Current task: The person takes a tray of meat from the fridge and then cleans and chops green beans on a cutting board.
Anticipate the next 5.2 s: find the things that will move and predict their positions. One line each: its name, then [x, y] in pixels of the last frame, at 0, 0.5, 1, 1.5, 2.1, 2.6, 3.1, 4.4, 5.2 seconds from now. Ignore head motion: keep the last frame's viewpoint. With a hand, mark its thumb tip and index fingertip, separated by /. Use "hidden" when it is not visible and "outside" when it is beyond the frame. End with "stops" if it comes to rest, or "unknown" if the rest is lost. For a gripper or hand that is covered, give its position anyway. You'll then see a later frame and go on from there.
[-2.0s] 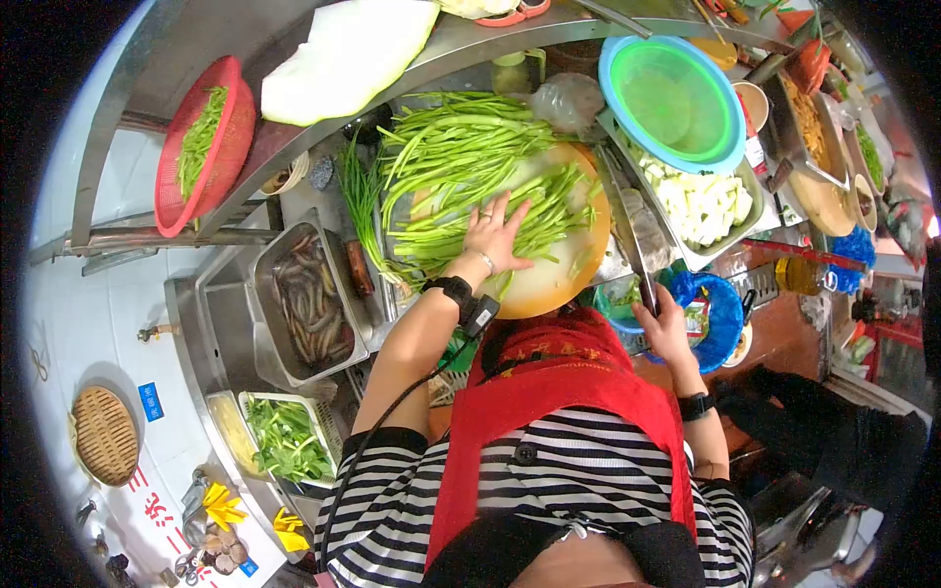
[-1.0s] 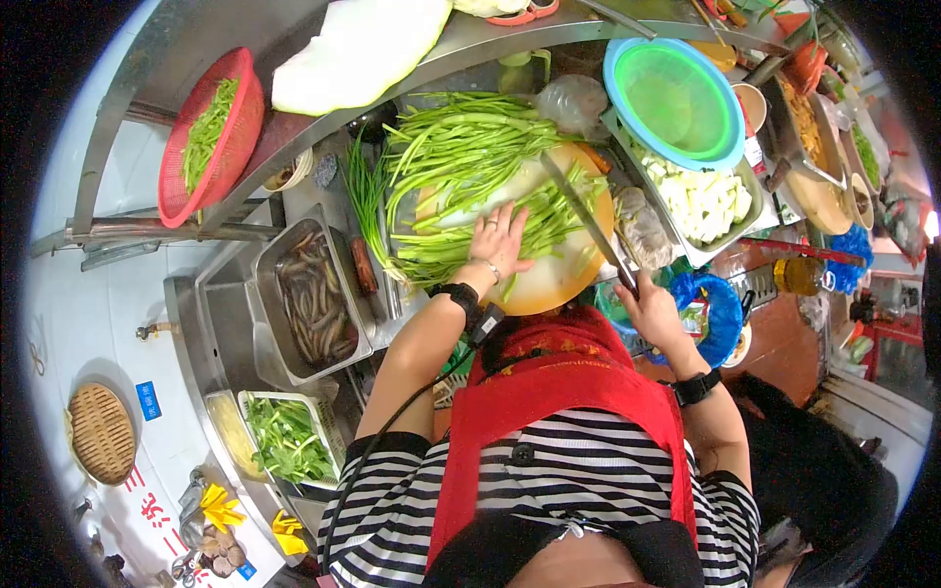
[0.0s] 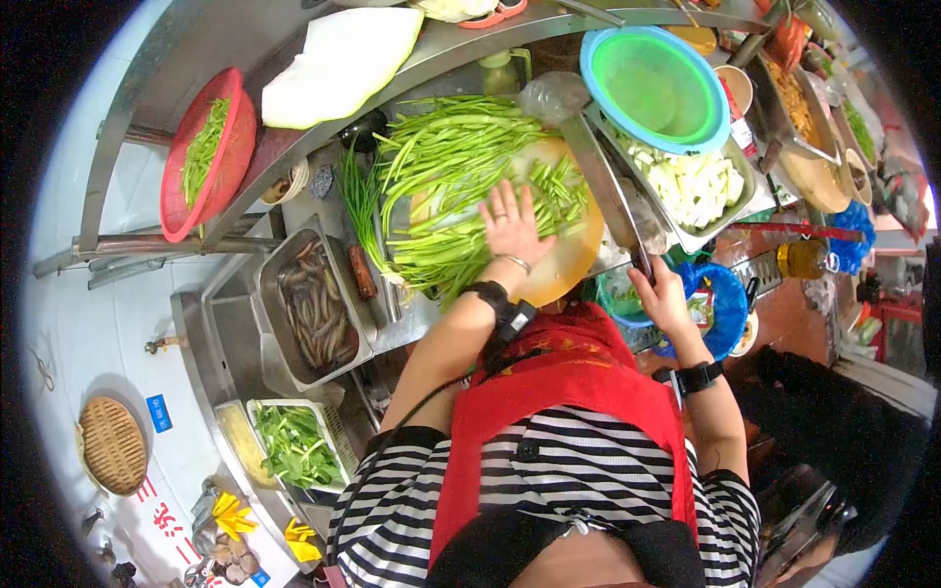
steel cleaver with dark handle: [606, 191] [554, 231] [546, 222] [553, 204] [523, 213] [629, 253] [598, 248] [738, 125] [578, 268]
bunch of green stalks: [463, 247] [457, 249] [455, 253] [459, 255] [453, 255] [448, 235] [448, 235] [448, 235] [451, 243]
chopped green stalk pieces: [560, 194] [560, 194] [560, 194] [560, 194] [560, 194] [561, 191] [566, 181] [645, 94] [645, 94]
left hand: [556, 242]/[523, 184] [512, 277]/[494, 212] [509, 269]/[496, 215] [519, 263]/[495, 205] [508, 267]/[484, 220] [554, 220]/[522, 173] [587, 215]/[560, 178] [620, 94]/[597, 52] [482, 265]/[452, 215]
right hand: [631, 271]/[643, 269] [592, 294]/[611, 284] [579, 279]/[600, 272] [586, 275]/[605, 266] [557, 268]/[576, 260] [641, 300]/[642, 308] [612, 294]/[611, 295] [750, 193]/[750, 199] [643, 309]/[643, 289]

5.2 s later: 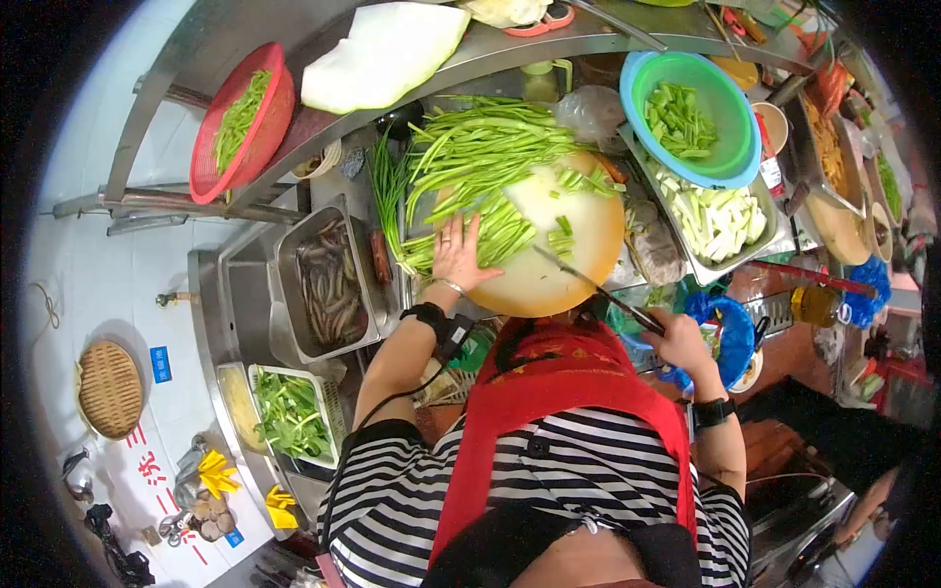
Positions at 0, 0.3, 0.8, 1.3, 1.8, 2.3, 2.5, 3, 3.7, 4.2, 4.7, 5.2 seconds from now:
steel cleaver with dark handle: [591, 284] [578, 224] [572, 223] [572, 223] [572, 223] [572, 223] [572, 223] [572, 223] [572, 223] [572, 223] [567, 214] [550, 244]
green plastic colander: [692, 115] [692, 115] [693, 114] [704, 139] [758, 108] [810, 191] [817, 194] [712, 166] hidden hidden hidden hidden
blue plastic colander: [690, 122] [690, 122] [690, 122] [693, 136] stops
bunch of green stalks: [470, 243] [470, 240] [474, 240] [474, 240] [474, 240] [474, 240] [474, 240] [449, 256] [432, 267] [428, 259] [442, 250] [460, 258]
chopped green stalk pieces: [679, 121] [679, 121] [679, 121] [705, 153] [692, 160] stops
left hand: [497, 268]/[475, 215] [503, 260]/[473, 209] [624, 157]/[609, 139] [666, 164]/[659, 166] [668, 177]/[663, 175] [654, 165]/[650, 166] [618, 175]/[619, 175] [499, 280]/[479, 226] [492, 271]/[481, 230] [491, 268]/[470, 218] [503, 266]/[474, 216] [524, 265]/[491, 222]
right hand: [647, 334]/[650, 314] [625, 284]/[632, 259] [748, 154]/[767, 150] [761, 138]/[773, 141] [798, 165]/[803, 170] [833, 232]/[826, 238] [833, 244]/[827, 245] [817, 182]/[800, 168] unknown

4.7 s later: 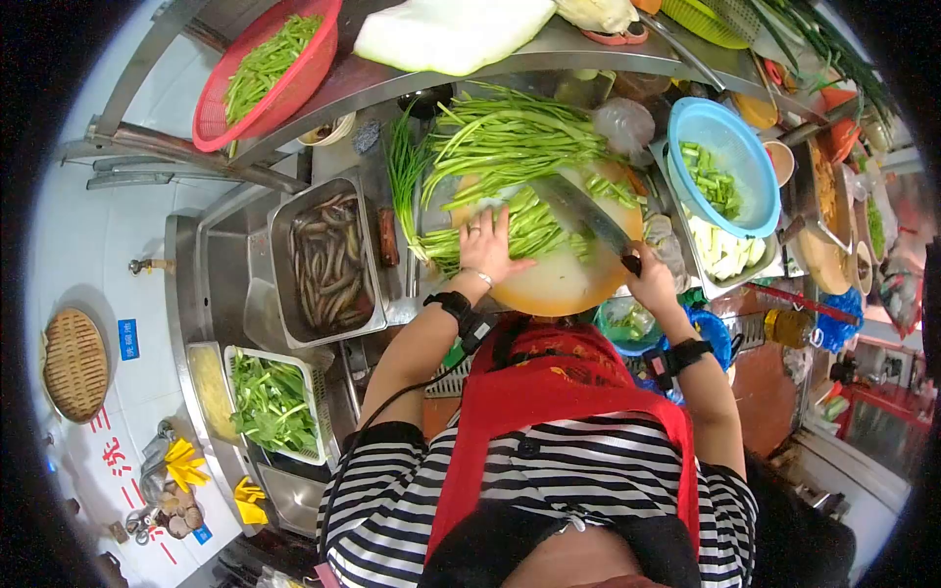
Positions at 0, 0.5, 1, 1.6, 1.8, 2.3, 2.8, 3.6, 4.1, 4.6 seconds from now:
steel cleaver with dark handle: [588, 218] [571, 245] [555, 237] [565, 242] [547, 228] [557, 240] [554, 219] [555, 226] [526, 238] [623, 243]
bunch of green stalks: [493, 238] [508, 249] [513, 247] [524, 246] [521, 247] [533, 251] [540, 240] [530, 242] [512, 256] hidden
left hand: [527, 262]/[504, 207] [546, 263]/[521, 216] [544, 263]/[523, 225] [545, 270]/[519, 222] [542, 268]/[520, 224] [540, 275]/[508, 225] [541, 263]/[518, 222] [534, 259]/[511, 230] [518, 268]/[503, 248] [535, 273]/[509, 230]
right hand: [624, 271]/[632, 243] [608, 299]/[616, 289] [581, 278]/[593, 273] [600, 293]/[609, 287] [580, 275]/[591, 271] [598, 289]/[608, 283] [587, 268]/[598, 264] [588, 273]/[601, 269] [566, 278]/[578, 272] [638, 297]/[644, 294]

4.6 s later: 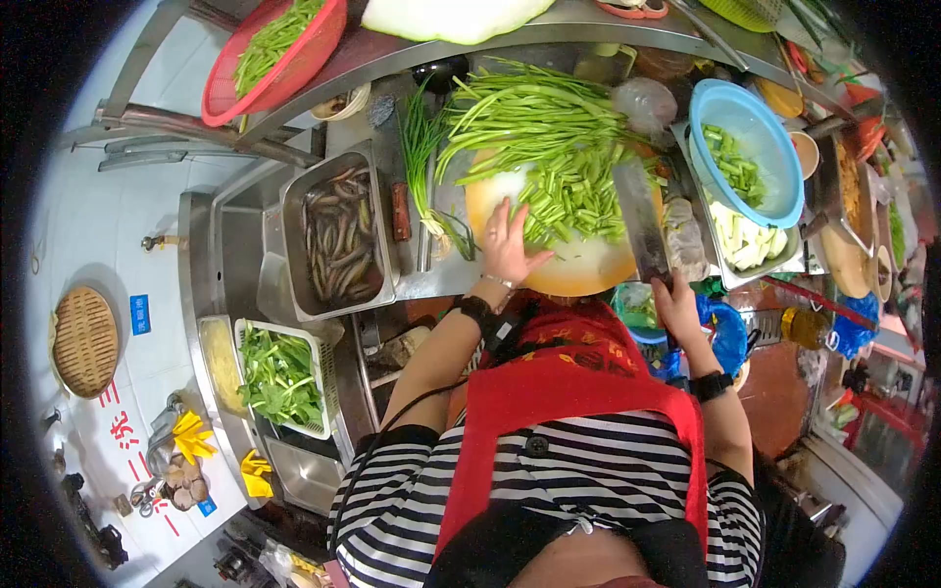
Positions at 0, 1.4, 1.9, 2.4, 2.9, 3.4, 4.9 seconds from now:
steel cleaver with dark handle: [641, 225] [806, 184] [665, 207] [650, 240] [628, 237] [807, 182] [668, 237]
left hand: [549, 251]/[523, 206] [763, 148]/[759, 118] [607, 216]/[604, 177] [596, 230]/[581, 178] [627, 197]/[621, 172] [702, 123]/[693, 113] [601, 247]/[615, 192]
right hand: [654, 281]/[661, 279] [794, 253]/[804, 252] [673, 264]/[678, 256] [655, 291]/[659, 288] [631, 285]/[627, 272] [791, 252]/[798, 251] [671, 290]/[675, 293]

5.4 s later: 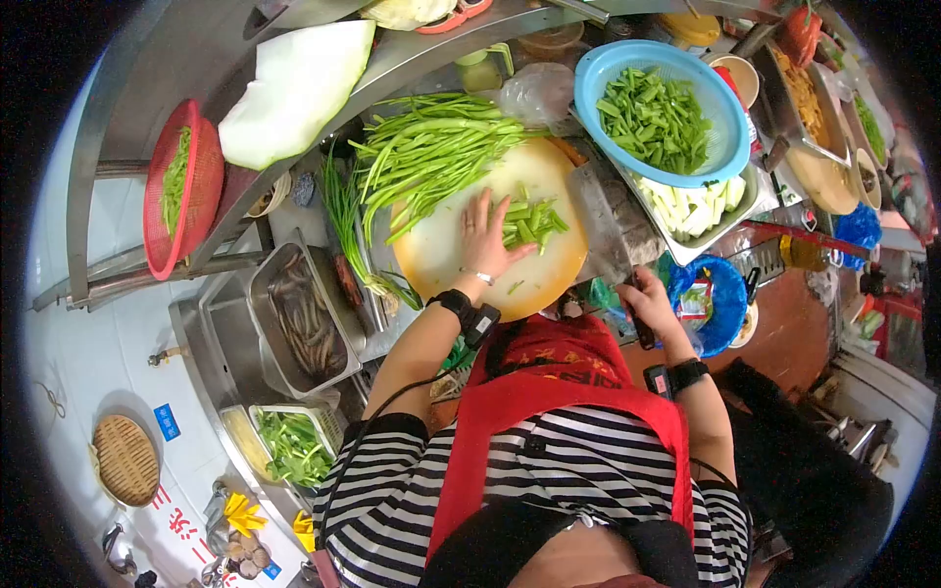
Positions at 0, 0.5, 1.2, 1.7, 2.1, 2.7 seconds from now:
steel cleaver with dark handle: [603, 232] [563, 245] [603, 231] [565, 239] [587, 213] [542, 225]
bunch of green stalks: [435, 150] [435, 150] [437, 143] [457, 191] [476, 211] [476, 209]
left hand: [533, 241]/[509, 196] [557, 203]/[542, 176] [461, 166]/[420, 118] [461, 235]/[448, 181] [469, 253]/[452, 216] [455, 210]/[444, 192]
right hand: [618, 288]/[624, 288] [573, 291]/[571, 282] [636, 287]/[644, 276] [603, 297]/[609, 282] [604, 281]/[614, 257] [510, 186]/[507, 173]

